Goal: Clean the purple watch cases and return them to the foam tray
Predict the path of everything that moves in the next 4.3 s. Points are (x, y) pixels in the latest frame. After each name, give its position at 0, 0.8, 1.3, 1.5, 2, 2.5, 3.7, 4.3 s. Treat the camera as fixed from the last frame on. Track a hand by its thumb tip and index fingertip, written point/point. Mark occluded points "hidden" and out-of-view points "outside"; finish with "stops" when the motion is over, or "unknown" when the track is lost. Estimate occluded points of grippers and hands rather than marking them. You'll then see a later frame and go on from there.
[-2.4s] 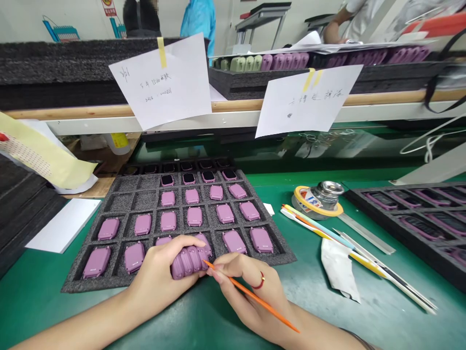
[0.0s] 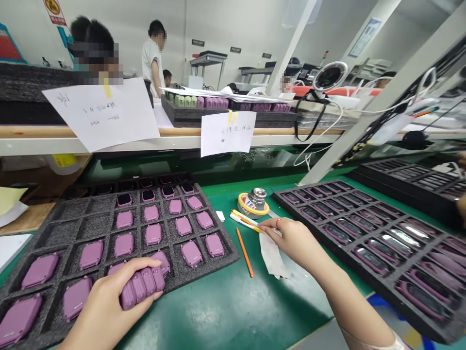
white and yellow toothbrush: (256, 227) (202, 256) (198, 268) (200, 298) (258, 245) (257, 241) stops
stack of purple watch cases: (143, 286) (143, 296) (140, 299) (142, 297) (130, 295) (137, 297) (146, 274) (143, 277)
left hand: (154, 287)/(156, 264) (154, 304)/(156, 265) (151, 303)/(153, 267) (151, 301)/(153, 267) (147, 298)/(142, 267) (162, 297)/(155, 262) (147, 294)/(161, 240) (145, 270)/(158, 237)
right hand: (264, 226)/(259, 229) (193, 272)/(200, 272) (202, 272)/(204, 276) (204, 279)/(202, 282) (255, 246)/(260, 255) (149, 292)/(135, 241) (129, 307)/(136, 204) (134, 293)/(131, 206)

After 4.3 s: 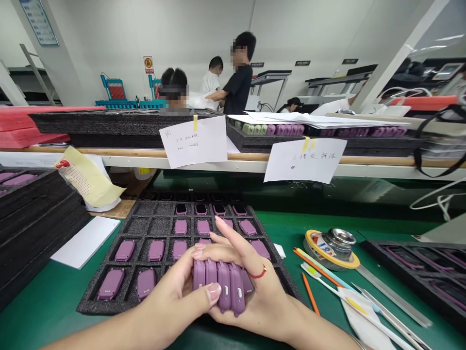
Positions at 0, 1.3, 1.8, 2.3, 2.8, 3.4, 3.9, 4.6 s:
stack of purple watch cases: (218, 286) (207, 305) (209, 304) (212, 295) (210, 282) (197, 273) (192, 276) (190, 274)
left hand: (223, 281)/(228, 252) (229, 322)/(227, 276) (226, 314)/(226, 277) (228, 310)/(229, 261) (237, 315)/(224, 251) (200, 256)/(218, 254) (193, 254)/(226, 273) (194, 256)/(210, 253)
right hand: (203, 297)/(217, 219) (243, 254)/(220, 215) (224, 259)/(198, 230) (194, 328)/(198, 229) (200, 292)/(210, 226) (229, 253)/(235, 262) (201, 310)/(202, 248) (230, 314)/(206, 303)

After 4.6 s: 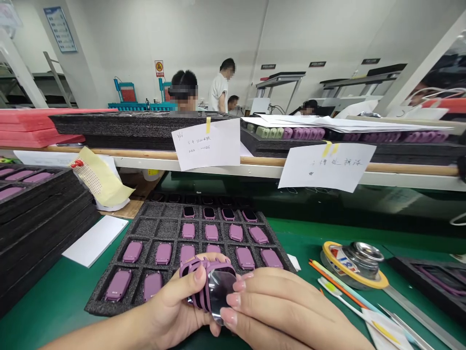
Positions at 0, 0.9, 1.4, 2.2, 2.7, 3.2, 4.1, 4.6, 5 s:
stack of purple watch cases: (201, 284) (201, 279) (186, 247) (202, 280) (203, 289) (201, 292) (196, 285) (180, 251) (198, 275)
purple watch case: (221, 291) (225, 273) (204, 265) hidden hidden hidden hidden hidden hidden
purple watch case: hidden hidden hidden (213, 281) (214, 292) (215, 296) (218, 290) (204, 262) hidden
left hand: (206, 265)/(222, 262) (213, 255)/(227, 263) (188, 226)/(194, 229) (210, 249)/(222, 275) (211, 253)/(228, 277) (208, 254)/(230, 278) (213, 255)/(223, 285) (183, 223)/(193, 237) (201, 237)/(218, 270)
right hand: (247, 334)/(225, 324) (229, 283)/(221, 249) (206, 276)/(200, 252) (229, 269)/(231, 279) (261, 257)/(263, 254) unknown

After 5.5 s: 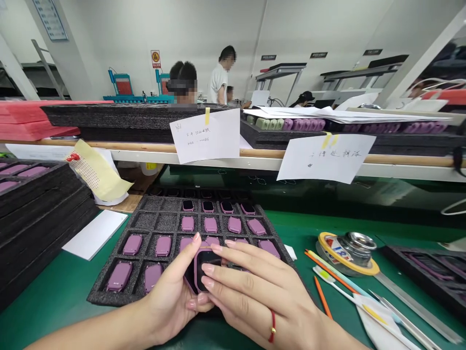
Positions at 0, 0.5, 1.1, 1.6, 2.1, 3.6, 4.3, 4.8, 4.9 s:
stack of purple watch cases: (198, 271) (199, 275) (199, 277) (197, 286) (194, 288) (214, 270) (216, 278) stops
purple watch case: (208, 270) (209, 277) (209, 280) (213, 285) (214, 284) hidden hidden hidden hidden
left hand: (203, 234)/(215, 265) (203, 232)/(228, 265) (206, 238)/(224, 269) (208, 243)/(222, 275) (211, 245)/(227, 275) (207, 237)/(228, 264) (206, 242)/(241, 264) (205, 243)/(237, 262) (205, 244)/(236, 263)
right hand: (219, 294)/(206, 284) (271, 238)/(270, 241) (248, 304)/(224, 299) (206, 314)/(209, 268) (216, 296)/(209, 258) (219, 276)/(227, 286) (258, 251)/(257, 252) (247, 317)/(218, 309) (248, 313)/(216, 310)

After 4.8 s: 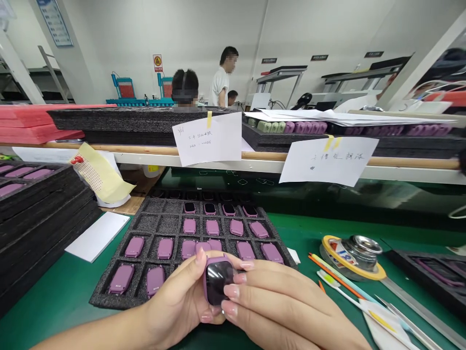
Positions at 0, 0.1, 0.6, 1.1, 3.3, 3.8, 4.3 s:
stack of purple watch cases: (219, 282) (218, 282) (219, 288) (228, 236) hidden hidden hidden
stack of purple watch cases: hidden hidden hidden hidden hidden (190, 205) (206, 200)
left hand: (208, 246)/(240, 265) (208, 246)/(239, 266) (206, 239)/(223, 269) (255, 305)/(240, 318) unknown
right hand: (252, 321)/(221, 313) (252, 317)/(219, 314) (212, 315)/(217, 259) (224, 250)/(220, 225) (165, 211)/(164, 202) (184, 211)/(183, 206) (198, 204)/(196, 198)

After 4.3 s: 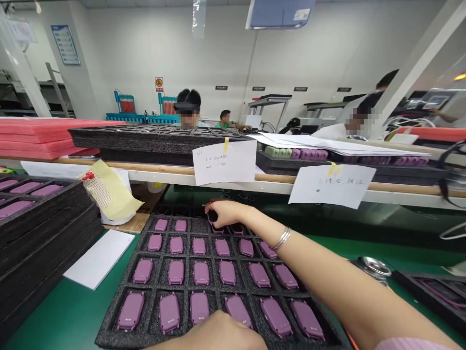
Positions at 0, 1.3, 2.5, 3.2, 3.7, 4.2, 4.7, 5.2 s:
stack of purple watch cases: (215, 219) (256, 225) (255, 308) (258, 313) (255, 313) (251, 312) (238, 313) (246, 318)
left hand: outside outside (236, 274)/(245, 265) outside/(276, 292) outside/(268, 296) outside/(257, 282) (274, 340)/(254, 288) (269, 339)/(263, 284)
right hand: (207, 222)/(204, 216) (251, 227)/(249, 221) (234, 330)/(242, 244) outside/(243, 243) outside/(242, 242) (237, 348)/(240, 243) (280, 293)/(246, 230) outside/(223, 239)

